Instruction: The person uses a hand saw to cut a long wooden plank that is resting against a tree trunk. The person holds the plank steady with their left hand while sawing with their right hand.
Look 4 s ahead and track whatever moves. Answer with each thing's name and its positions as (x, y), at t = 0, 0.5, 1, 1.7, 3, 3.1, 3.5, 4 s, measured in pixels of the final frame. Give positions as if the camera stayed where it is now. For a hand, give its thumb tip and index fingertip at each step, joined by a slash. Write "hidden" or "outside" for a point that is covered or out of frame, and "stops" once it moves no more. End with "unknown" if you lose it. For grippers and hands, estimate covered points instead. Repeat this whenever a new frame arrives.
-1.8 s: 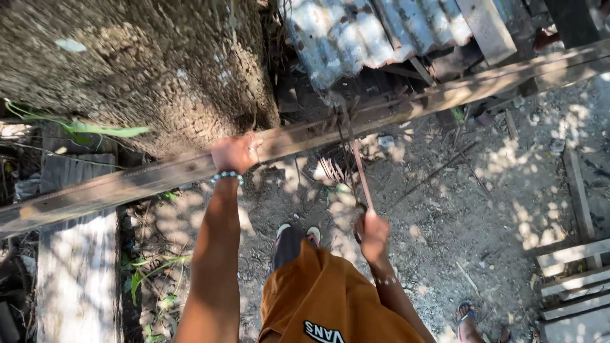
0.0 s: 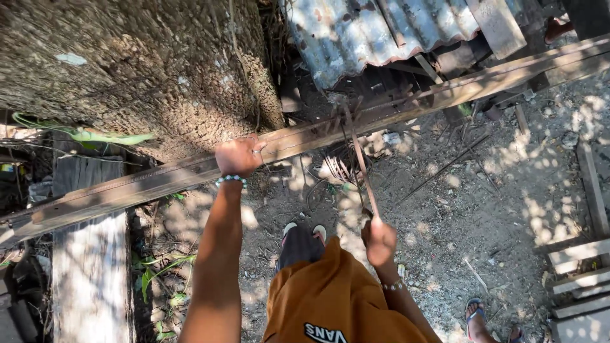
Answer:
rusty hacksaw: (361, 170) (349, 126) (349, 134) (363, 177) (349, 121) (353, 143) (351, 140) (355, 155)
right hand: (377, 218)/(368, 235) (355, 177)/(356, 168) (358, 176)/(356, 177) (370, 222)/(370, 240) (358, 160)/(347, 180) (363, 193)/(354, 211) (359, 184)/(359, 173) (365, 207)/(354, 221)

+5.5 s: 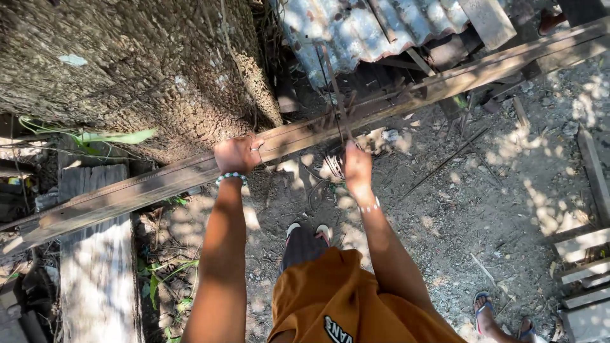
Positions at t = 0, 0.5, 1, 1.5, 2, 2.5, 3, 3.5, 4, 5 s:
rusty hacksaw: (338, 105) (352, 149) (348, 137) (342, 117) (355, 172) (333, 97) (354, 162) (345, 128) (343, 120) (331, 90)
right hand: (349, 151)/(342, 160) (356, 198)/(358, 210) (351, 193)/(349, 188) (352, 154)/(346, 173) (367, 219)/(360, 227) (346, 139)/(342, 137) (365, 202)/(354, 223) (357, 168)/(353, 185) (348, 167)/(344, 171) (340, 127)/(336, 149)

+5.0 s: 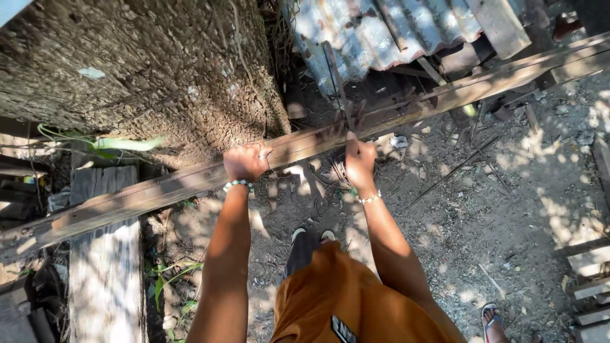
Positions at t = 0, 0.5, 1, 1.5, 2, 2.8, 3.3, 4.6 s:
rusty hacksaw: (341, 99) (356, 175) (350, 134) (355, 144) (360, 169) (356, 164) (345, 112) (365, 176)
right hand: (349, 136)/(345, 158) (371, 227)/(365, 244) (358, 183)/(353, 202) (362, 176)/(355, 197) (370, 216)/(364, 237) (358, 210)/(359, 227) (356, 154)/(353, 177) (375, 214)/(374, 239)

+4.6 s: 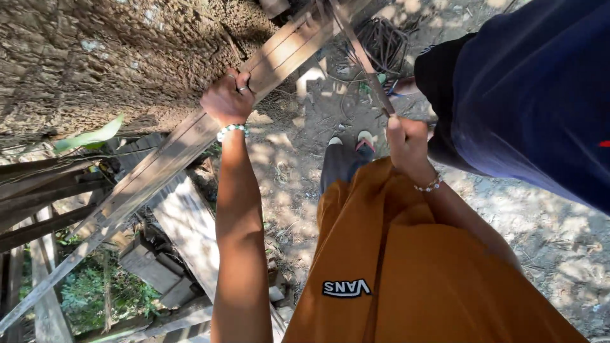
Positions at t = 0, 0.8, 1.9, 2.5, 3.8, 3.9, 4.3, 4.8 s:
rusty hacksaw: (367, 67) (365, 75) (323, 1) (351, 40) (342, 11) (362, 57) outside (367, 70)
right hand: (391, 114)/(396, 145) (388, 121)/(391, 151) (344, 48)/(352, 81) (378, 89)/(380, 120) (371, 70)/(373, 104) (390, 106)/(391, 134) (358, 46)/(361, 78) (395, 125)/(394, 155)

